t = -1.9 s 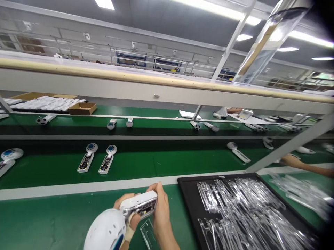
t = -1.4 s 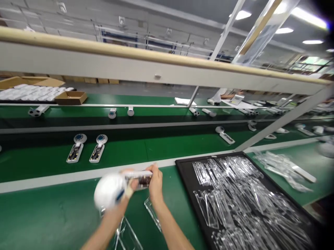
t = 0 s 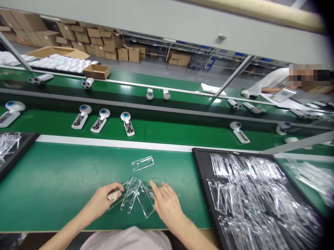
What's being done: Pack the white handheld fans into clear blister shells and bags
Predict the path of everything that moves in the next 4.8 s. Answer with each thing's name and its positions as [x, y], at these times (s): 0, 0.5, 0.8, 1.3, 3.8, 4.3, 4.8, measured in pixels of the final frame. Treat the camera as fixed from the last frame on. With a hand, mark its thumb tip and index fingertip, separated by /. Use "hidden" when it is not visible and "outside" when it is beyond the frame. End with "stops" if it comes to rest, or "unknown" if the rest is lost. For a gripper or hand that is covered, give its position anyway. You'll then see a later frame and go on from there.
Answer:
clear plastic shell: [152, 192] [141, 199] [148, 191] [137, 168] hidden hidden hidden
clear plastic shell: [143, 163] [143, 163] [143, 163] [138, 169] hidden hidden hidden
bunch of clear plastic shells: [129, 194] [127, 194] [126, 195] [130, 202] hidden hidden hidden
left hand: [120, 192]/[122, 194] [109, 189]/[116, 190] [109, 191]/[116, 194] [133, 199]/[135, 199] unknown
right hand: [158, 196]/[151, 182] [142, 203]/[146, 192] [157, 196]/[156, 187] [148, 168]/[139, 159] [215, 167]/[218, 163] outside outside

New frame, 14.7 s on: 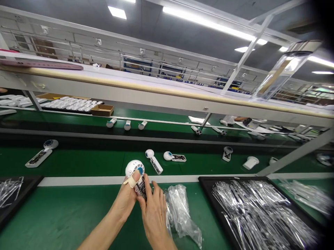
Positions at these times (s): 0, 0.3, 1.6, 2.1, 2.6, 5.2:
white handheld fan: [137, 179] [139, 185] [78, 160] [78, 160] [78, 160] hidden
white handheld fan: [175, 157] [175, 157] [175, 157] [160, 155] [155, 166] [107, 157]
white handheld fan: [228, 153] [228, 153] [228, 153] [228, 153] [228, 153] [185, 160]
clear plastic shell: [142, 188] [150, 194] hidden [83, 164] [83, 164] hidden
clear plastic shell: hidden hidden [226, 210] [185, 189] [150, 176] [106, 163]
left hand: [138, 170]/[141, 168] [151, 179]/[152, 177] unknown
right hand: [141, 193]/[145, 175] [149, 196]/[150, 176] [228, 199]/[229, 202] [199, 181]/[195, 175] [161, 176]/[163, 163] unknown

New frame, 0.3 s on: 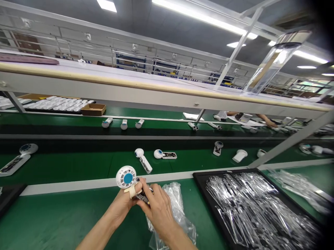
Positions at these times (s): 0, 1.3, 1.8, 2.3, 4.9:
white handheld fan: [134, 185] [66, 164] [66, 164] [66, 164] hidden
white handheld fan: [165, 154] [165, 154] [153, 154] [147, 165] [100, 158]
white handheld fan: [218, 148] [218, 148] [218, 148] [218, 148] [179, 157]
clear plastic shell: [144, 194] hidden [72, 167] [72, 167] hidden
clear plastic shell: hidden [220, 202] [180, 184] [146, 174] [100, 164]
right hand: [140, 198]/[141, 177] [221, 192]/[222, 195] [192, 178]/[188, 172] [153, 176]/[155, 162] unknown

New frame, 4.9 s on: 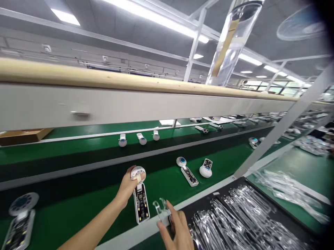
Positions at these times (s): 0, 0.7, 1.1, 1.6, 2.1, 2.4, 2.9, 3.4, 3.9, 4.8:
white handheld fan: [140, 194] [117, 223] [113, 242] [126, 231] [84, 201] [60, 206] stops
white handheld fan: [206, 168] [206, 168] [206, 168] [206, 168] [206, 168] [206, 168] [176, 181] outside hidden hidden
clear plastic shell: hidden [130, 226] outside [136, 245] [86, 210] [60, 216] stops
left hand: [144, 174]/[138, 169] [108, 209]/[106, 200] outside/[123, 232] [132, 226]/[130, 221] [85, 191]/[72, 190] [107, 207]/[105, 197] [176, 193]/[168, 181] [113, 188]/[118, 178] outside/[1, 235] outside

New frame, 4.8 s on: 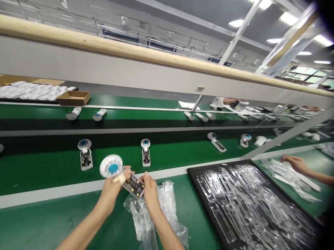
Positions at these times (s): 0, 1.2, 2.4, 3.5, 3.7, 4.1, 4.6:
white handheld fan: [124, 178] [6, 176] stops
bundle of bagged clear shells: [156, 214] [131, 234] [126, 244] outside outside outside outside
empty clear plastic bags: hidden hidden hidden [154, 234] outside outside outside
clear plastic shell: [134, 185] [3, 186] stops
left hand: [130, 170]/[129, 169] [125, 229]/[128, 200] [117, 224]/[115, 221] [115, 233]/[117, 243] [110, 239]/[110, 247] outside/[110, 236] [87, 249]/[92, 247]
right hand: [149, 171]/[141, 184] outside [150, 214]/[143, 212] [166, 219]/[169, 231] [166, 228]/[171, 240] outside [136, 222]/[134, 221]

